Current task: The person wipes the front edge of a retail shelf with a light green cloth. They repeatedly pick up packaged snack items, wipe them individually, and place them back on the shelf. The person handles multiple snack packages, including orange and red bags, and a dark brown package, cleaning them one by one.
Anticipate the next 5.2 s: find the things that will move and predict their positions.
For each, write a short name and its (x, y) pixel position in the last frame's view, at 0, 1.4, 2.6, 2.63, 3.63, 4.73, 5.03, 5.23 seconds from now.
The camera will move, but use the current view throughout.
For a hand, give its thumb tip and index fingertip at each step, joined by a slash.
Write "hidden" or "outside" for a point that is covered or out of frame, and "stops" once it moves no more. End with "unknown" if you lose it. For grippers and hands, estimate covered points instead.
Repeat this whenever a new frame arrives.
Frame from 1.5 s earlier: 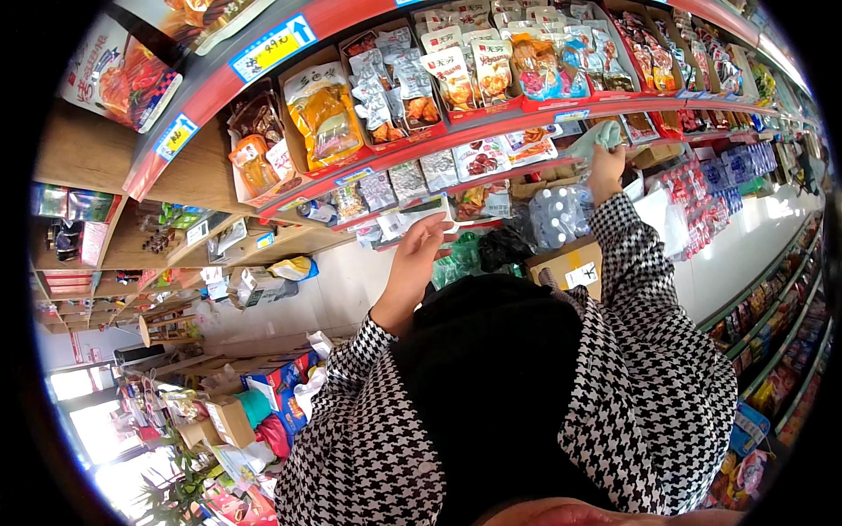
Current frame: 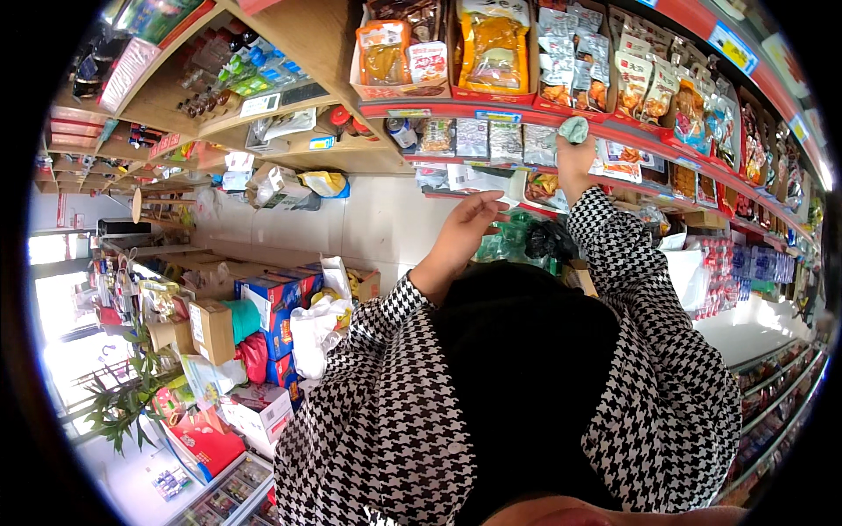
light green cloth: (574, 130) (357, 131) (673, 175) (670, 174) (604, 149) (455, 132) (410, 133) (387, 135)
left hand: (494, 205)/(504, 196) (369, 219)/(379, 208) (529, 218)/(538, 210) (528, 219)/(537, 212) (506, 218)/(516, 211) (415, 204)/(427, 195) (389, 204)/(401, 196) (380, 206)/(392, 198)
right hand: (559, 133)/(571, 132) (354, 133)/(362, 123) (675, 172)/(686, 170) (673, 170)/(683, 169) (604, 149)/(616, 136) (458, 123)/(465, 115) (413, 122)/(423, 113) (390, 124)/(401, 115)

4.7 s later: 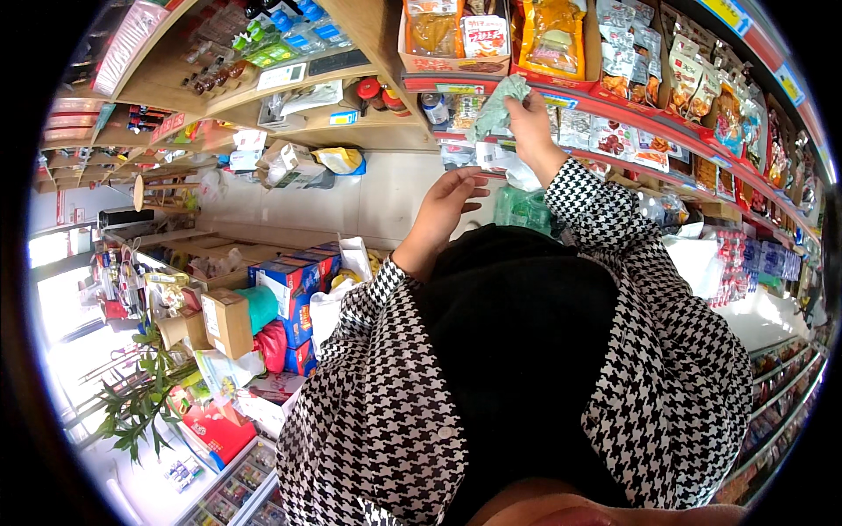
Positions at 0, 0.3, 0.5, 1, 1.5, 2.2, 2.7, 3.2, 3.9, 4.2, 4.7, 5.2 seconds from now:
light green cloth: (501, 105) (453, 104) (429, 105) (411, 124) (471, 153) (524, 182) (547, 215) (559, 221) (532, 136) (519, 131) (526, 139) (599, 98)
orange-edged clear snack packet: (433, 26) (433, 26) (433, 26) (433, 26) (433, 26) (433, 26) (433, 26) (433, 26) (433, 26) (433, 26) (442, 30) (506, 78)
left hand: (471, 179)/(480, 170) (442, 179)/(452, 170) (432, 181)/(442, 172) unknown
right hand: (506, 96)/(511, 89) (459, 93)/(466, 83) (434, 93)/(442, 85) (410, 107)/(405, 102) (478, 136)/(469, 127) (536, 192)/(534, 178) (562, 209)/(552, 196) (582, 197)/(567, 188) (537, 128)/(531, 120) (524, 121)/(521, 111) (535, 129)/(531, 117) (568, 114)/(578, 85)

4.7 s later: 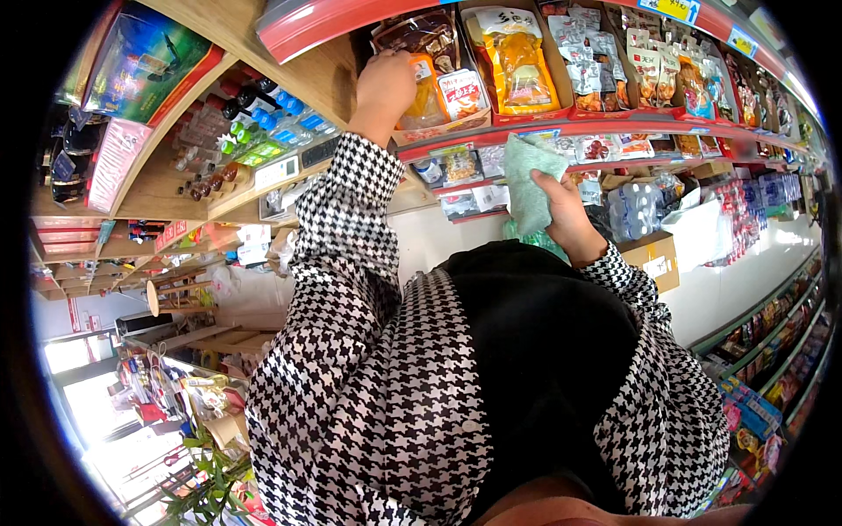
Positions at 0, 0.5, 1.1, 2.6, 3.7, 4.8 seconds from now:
light green cloth: (530, 181) (592, 130) (572, 148) (619, 223) (553, 203) (525, 150)
orange-edged clear snack packet: (420, 92) (503, 137) (535, 162) (539, 75) stops
orange-edged clear snack packet: hidden (409, 83) (409, 83) (409, 83) (423, 91) (581, 149)
left hand: (414, 68)/(404, 64) (452, 111)/(453, 119) (491, 152)/(510, 133) (531, 41)/(529, 35) (402, 80)/(395, 59) (513, 144)/(519, 128)
right hand: (536, 171)/(529, 157) (567, 155)/(569, 122) (569, 173)/(564, 138) (653, 204)/(615, 187) (576, 178)/(540, 178) (518, 181)/(511, 135)

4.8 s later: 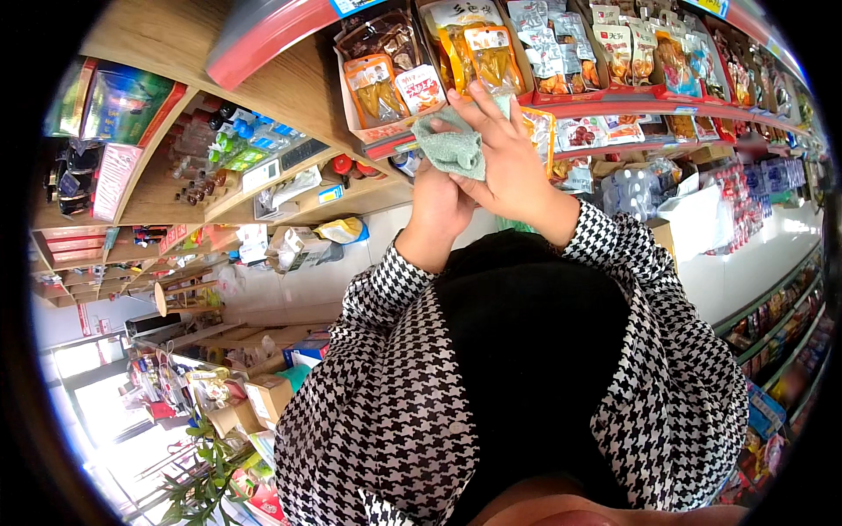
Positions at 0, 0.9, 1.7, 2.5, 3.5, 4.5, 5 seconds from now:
light green cloth: (457, 142) (529, 158) (513, 144) (575, 159) (561, 132) (535, 205) (472, 168)
orange-edged clear snack packet: (520, 135) (507, 122) (507, 125) (523, 155) (523, 166) (480, 138) (439, 121)
left hand: (449, 137)/(460, 120) (453, 129)/(471, 114) (464, 137)/(481, 123) (461, 127)/(463, 124) (489, 142)/(517, 133) (433, 123)/(467, 111) (394, 118)/(429, 105)
right hand: (451, 174)/(441, 129) (534, 184)/(518, 144) (521, 168)/(509, 125) (560, 164)/(549, 144) (555, 156)/(552, 130) (540, 218)/(522, 194) (494, 174)/(496, 160)

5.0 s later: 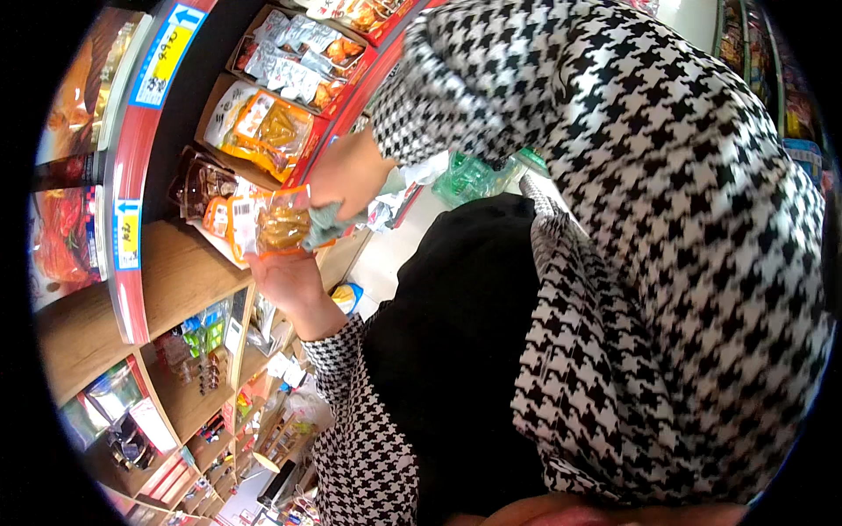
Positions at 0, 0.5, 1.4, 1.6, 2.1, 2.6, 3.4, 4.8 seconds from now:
light green cloth: (325, 226) (353, 260) (347, 167) (340, 165) (368, 159) (372, 172) (363, 191) (308, 233)
orange-edged clear snack packet: (270, 222) (258, 235) (243, 179) (245, 167) (259, 135) (251, 146) (247, 152) (247, 152)
orange-edged clear snack packet: (218, 217) (218, 217) (218, 217) (218, 217) (218, 217) (218, 217) (242, 213) (285, 190)
left hand: (244, 251)/(261, 212) (255, 248)/(264, 209) (270, 184)/(271, 173) (279, 164)/(283, 157) (280, 135)/(277, 135) (305, 147)/(276, 141) (226, 214)/(216, 201) (278, 238)/(280, 217)
right hand: (342, 215)/(339, 199) (368, 250)/(352, 245) (320, 145)/(318, 141) (313, 142)/(311, 138) (342, 137)/(341, 135) (343, 148)/(345, 145) (339, 174)/(347, 172) (342, 251)/(287, 253)

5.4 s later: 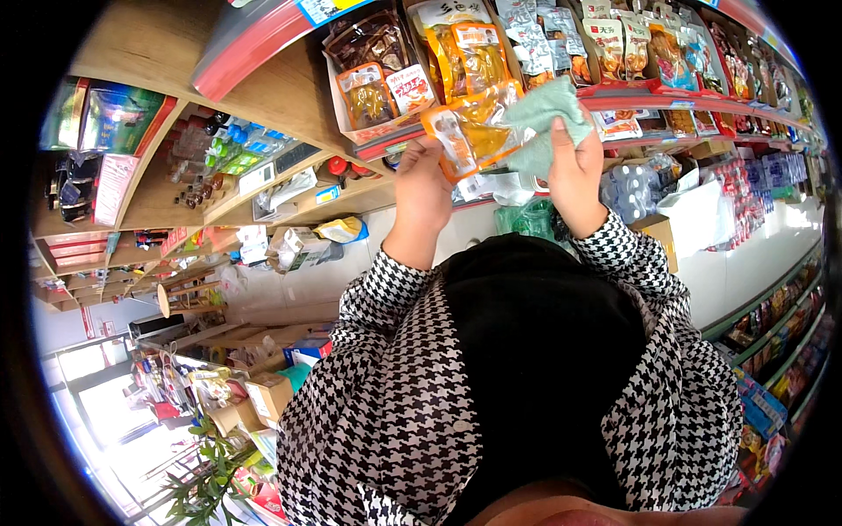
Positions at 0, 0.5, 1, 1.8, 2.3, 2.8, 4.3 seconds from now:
light green cloth: (549, 125) (520, 131) (527, 143) (511, 222) (532, 201) (543, 197) (500, 184)
orange-edged clear snack packet: (478, 129) (485, 160) (496, 173) (489, 150) (485, 62) (496, 63) (514, 59)
orange-edged clear snack packet: (366, 96) (366, 96) (366, 96) (366, 96) (366, 96) (366, 96) (395, 88)
left hand: (434, 142)/(439, 135) (446, 160)/(453, 158) (441, 152)/(448, 149) (461, 99)/(456, 92) (466, 22)/(466, 13) (487, 33)/(488, 16) (372, 72)/(368, 72)
right hand: (552, 124)/(551, 98) (514, 143)/(511, 115) (550, 129)/(527, 130) (529, 168)/(489, 179) (561, 161)/(522, 163) (577, 165)/(540, 164) (525, 148)/(489, 152)

